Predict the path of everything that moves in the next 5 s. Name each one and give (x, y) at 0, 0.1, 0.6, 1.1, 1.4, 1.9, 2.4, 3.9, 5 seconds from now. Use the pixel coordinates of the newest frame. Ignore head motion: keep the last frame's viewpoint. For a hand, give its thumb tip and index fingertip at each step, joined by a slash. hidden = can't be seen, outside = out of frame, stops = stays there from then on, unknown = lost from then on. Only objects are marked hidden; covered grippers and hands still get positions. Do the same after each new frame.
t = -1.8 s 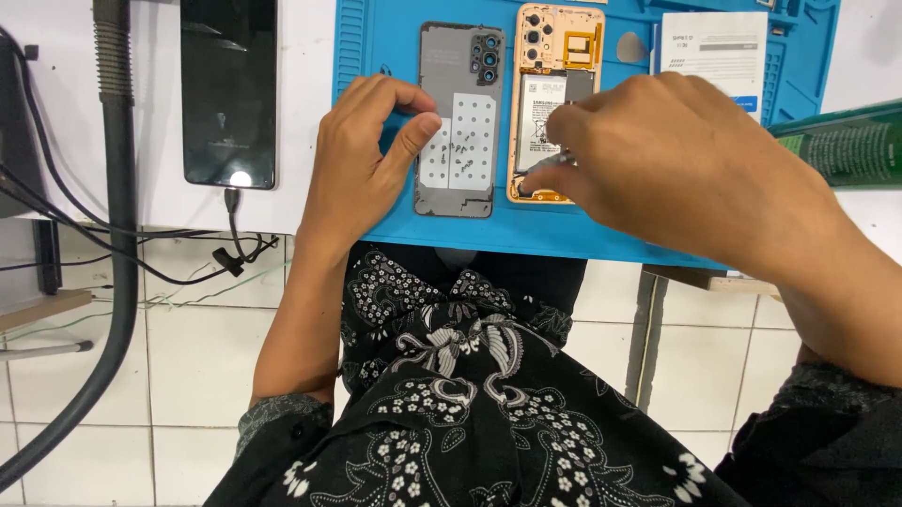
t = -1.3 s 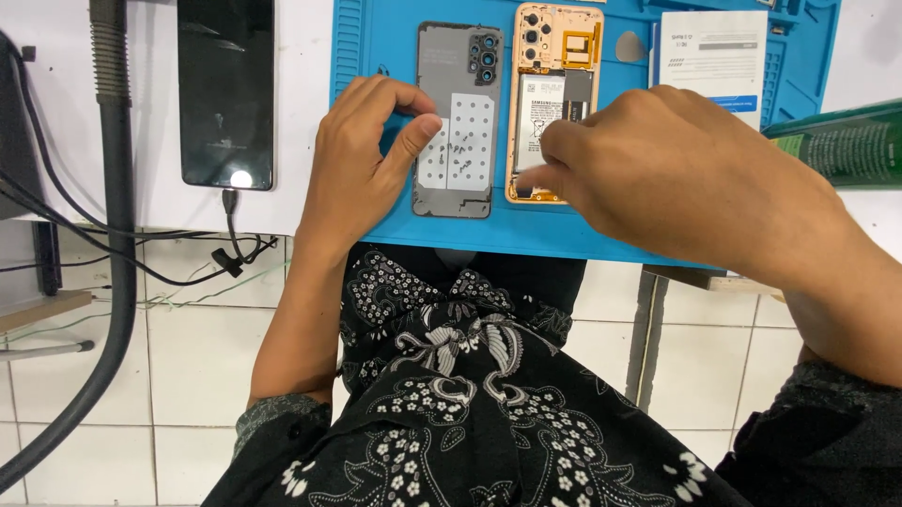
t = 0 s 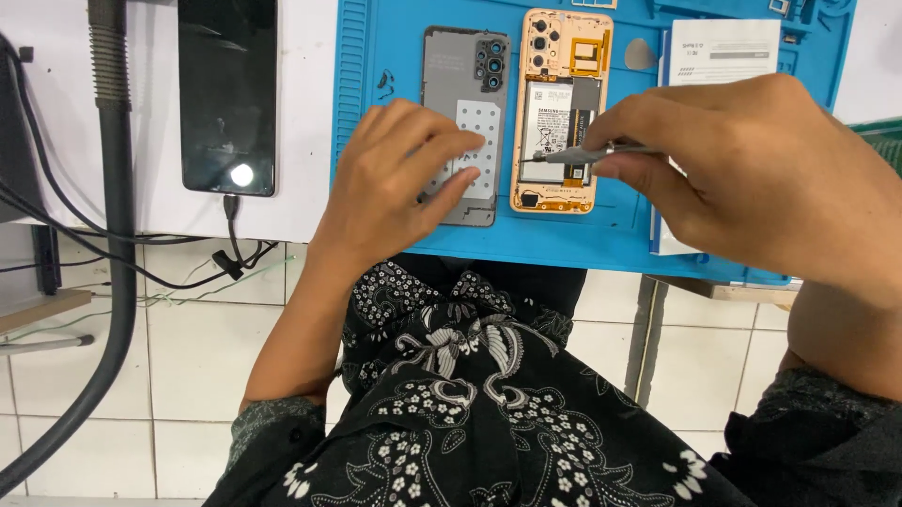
silver precision knife: (620, 149) (623, 139) (687, 152) (687, 163) (690, 166) (682, 172) (601, 196) (551, 208) (534, 207)
left hand: (477, 163)/(476, 145) (492, 172)/(495, 170) (505, 158)/(490, 214) (518, 159)/(499, 213) (518, 167)/(503, 219) (524, 184)/(505, 143) (459, 141)/(441, 148) (552, 229)/(554, 193) (551, 244)/(541, 165)
right hand: (609, 175)/(598, 136) (620, 164)/(612, 121) (686, 167)/(684, 138) (687, 178)/(677, 151) (690, 176)/(681, 156) (673, 182)/(664, 171) (616, 211)/(611, 192) (552, 227)/(559, 196) (576, 218)/(551, 188)

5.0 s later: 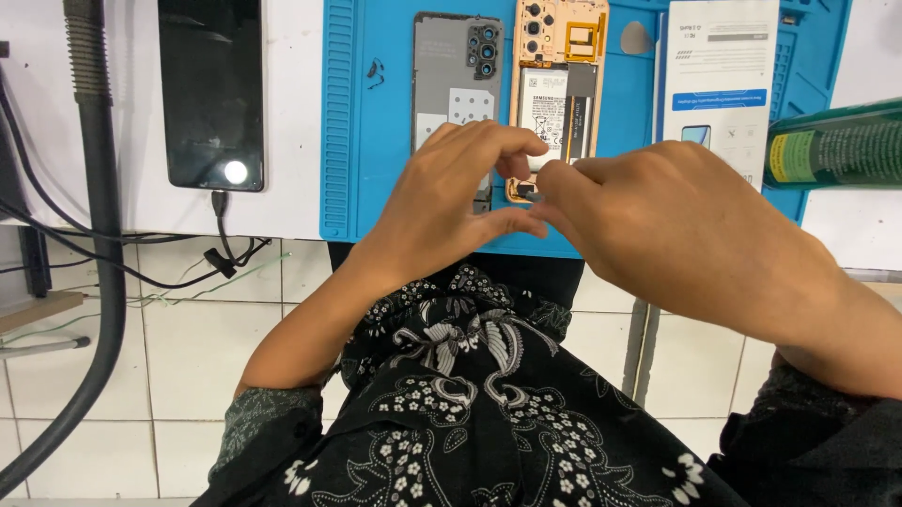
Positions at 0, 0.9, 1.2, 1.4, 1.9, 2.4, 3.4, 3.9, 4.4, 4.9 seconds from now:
silver precision knife: (534, 196) (559, 190) (548, 192) (542, 192) (544, 193) (543, 193) (551, 193) stops
left hand: (552, 234)/(540, 153) (427, 116)/(424, 119) stops
right hand: (577, 206)/(551, 177) (565, 206)/(606, 195) (574, 209)/(597, 206) (566, 233)/(563, 197) (587, 203)/(577, 192) (593, 198)/(571, 194) (564, 231)/(572, 191) (604, 211)/(550, 190) (597, 214)/(572, 198) (589, 204)/(589, 201)

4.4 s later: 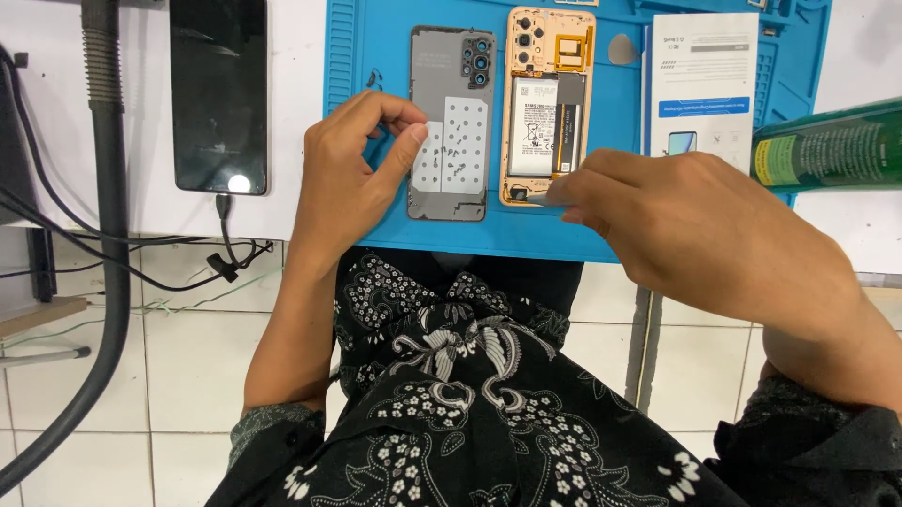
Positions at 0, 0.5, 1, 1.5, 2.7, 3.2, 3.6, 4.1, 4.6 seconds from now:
peach phone with exposed battery: (547, 107) (547, 107) (547, 107) (547, 107) (549, 111) (558, 99) (597, 125) (585, 170) (579, 174)
silver precision knife: (547, 200) (541, 199) (583, 188) (701, 116) (630, 135) stops
left hand: (422, 127)/(422, 131) (422, 129)/(421, 130) (510, 194)/(499, 188) (459, 158)/(456, 160) (435, 136)/(450, 135) (449, 136)/(461, 132) (576, 177)/(564, 143) (568, 204)/(558, 184) (559, 207)/(555, 188)
right hand: (585, 216)/(561, 201) (577, 206)/(577, 202) (605, 202)/(589, 187) (706, 110)/(709, 111) (503, 174)/(572, 108) (564, 133)/(602, 71) (609, 180)/(673, 117) (595, 154)/(601, 133) (585, 156)/(578, 143)

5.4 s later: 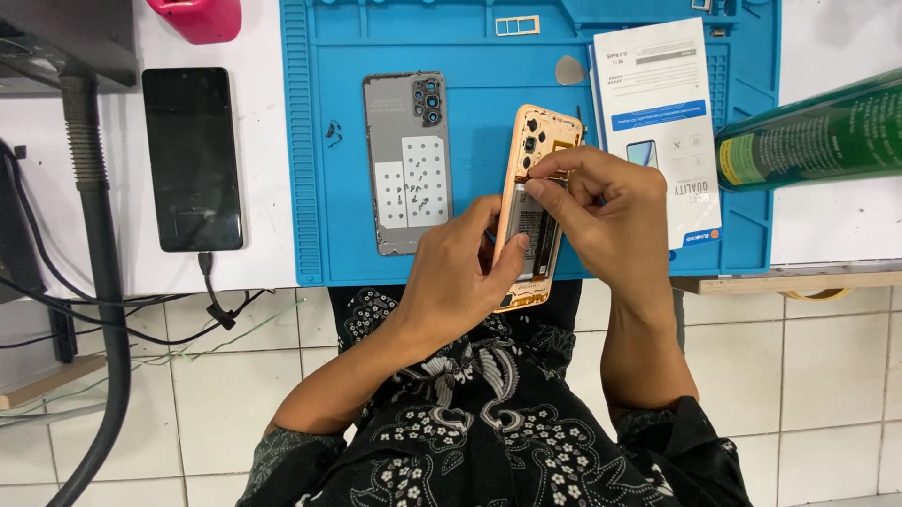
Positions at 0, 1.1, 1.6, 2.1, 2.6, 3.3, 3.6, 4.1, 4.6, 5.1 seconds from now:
peach phone with exposed battery: (533, 206) (524, 190) (512, 198) (505, 237) (425, 164) (406, 176) (412, 178) (400, 151) (414, 129) (415, 154)
thin gray metal pry pick: (569, 69) (569, 69) (569, 69) (569, 69) (569, 69) (557, 80) (552, 85) (542, 93) (525, 226) (561, 187)
left hand: (520, 238)/(517, 214) (482, 193)/(500, 148) (484, 202)/(508, 157) (456, 212)/(507, 190) (392, 165)/(376, 135) (397, 162)/(387, 123) (406, 163)/(398, 132) (389, 134)/(384, 97) (411, 125)/(379, 73) (427, 167)/(365, 119)
right hand: (534, 181)/(532, 172) (545, 221)/(552, 150) (535, 228)/(547, 155) (566, 203)/(578, 175) (511, 219)/(526, 227) (574, 74)/(567, 115) (577, 73)/(565, 112) (540, 92)/(531, 69) (570, 205)/(534, 212) (524, 191)/(525, 195)

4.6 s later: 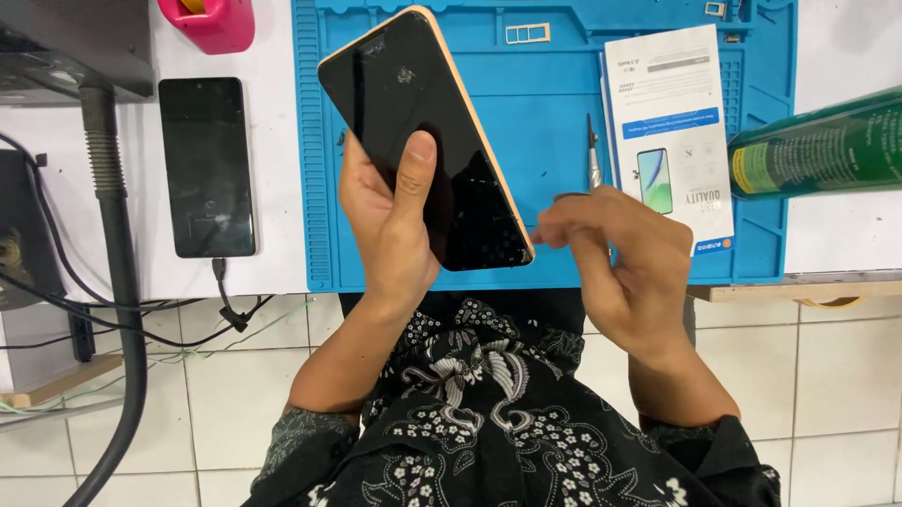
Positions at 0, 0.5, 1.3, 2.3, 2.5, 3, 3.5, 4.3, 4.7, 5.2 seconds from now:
peach phone with exposed battery: (427, 141) (427, 166) (408, 148) (405, 171) (400, 176) (400, 182) (402, 183) (399, 193) (443, 204) (449, 206)
thin gray metal pry pick: (537, 237) (576, 200) (562, 225) (552, 247) (550, 244) (541, 244) (539, 246) (535, 246) (548, 221) (539, 217)
left hand: (424, 138)/(392, 84) (439, 179)/(378, 131) (390, 133)/(379, 83) (386, 169)/(366, 122) (375, 177)/(354, 130) (375, 187)/(350, 139) (367, 185)/(351, 139) (390, 193)/(367, 148) (424, 197)/(407, 155) (438, 204)/(414, 162)
right hand: (583, 216)/(547, 223) (536, 201)/(537, 206) (582, 233)/(570, 213) (551, 247)/(541, 235) (548, 246)/(545, 234) (546, 244)/(534, 234) (543, 247)/(527, 235) (539, 235)/(529, 231) (550, 210)/(532, 211) (544, 210)/(534, 215)

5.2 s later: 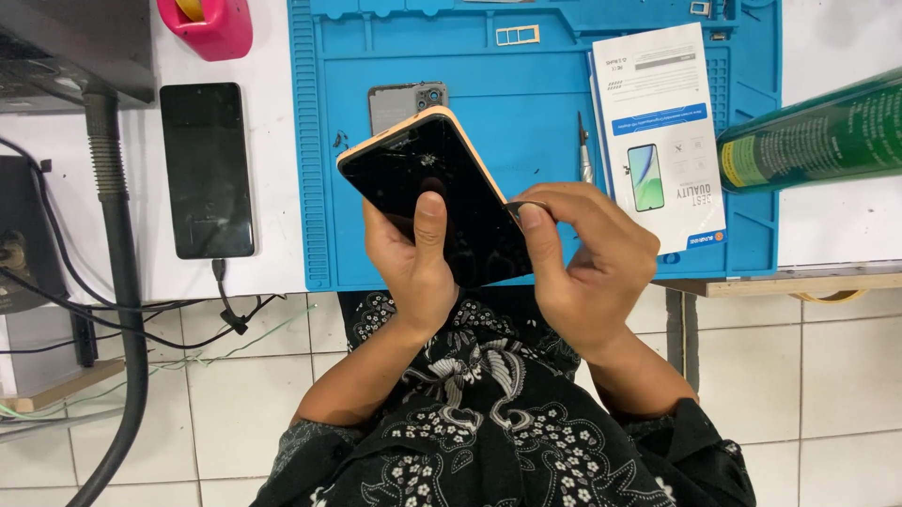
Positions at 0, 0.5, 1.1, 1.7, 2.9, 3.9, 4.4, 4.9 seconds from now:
peach phone with exposed battery: (441, 201) (440, 210) (448, 201) (466, 216) (473, 225) (488, 247) stops
thin gray metal pry pick: (524, 206) (517, 205) (523, 198) (543, 203) (537, 202) (541, 204) hidden hidden
left hand: (429, 198)/(406, 160) (440, 216)/(417, 194) (446, 202)/(432, 186) (461, 204)/(449, 181) (475, 214)/(459, 212) (493, 227)/(468, 203) (501, 246)/(470, 239) (494, 243)/(466, 228)
right hand: (532, 201)/(523, 207) (522, 198)/(513, 203) (523, 191)/(518, 203) (555, 196)/(543, 209) (540, 197)/(534, 217) (552, 198)/(542, 206) (545, 213)/(540, 207) (549, 220)/(543, 219)

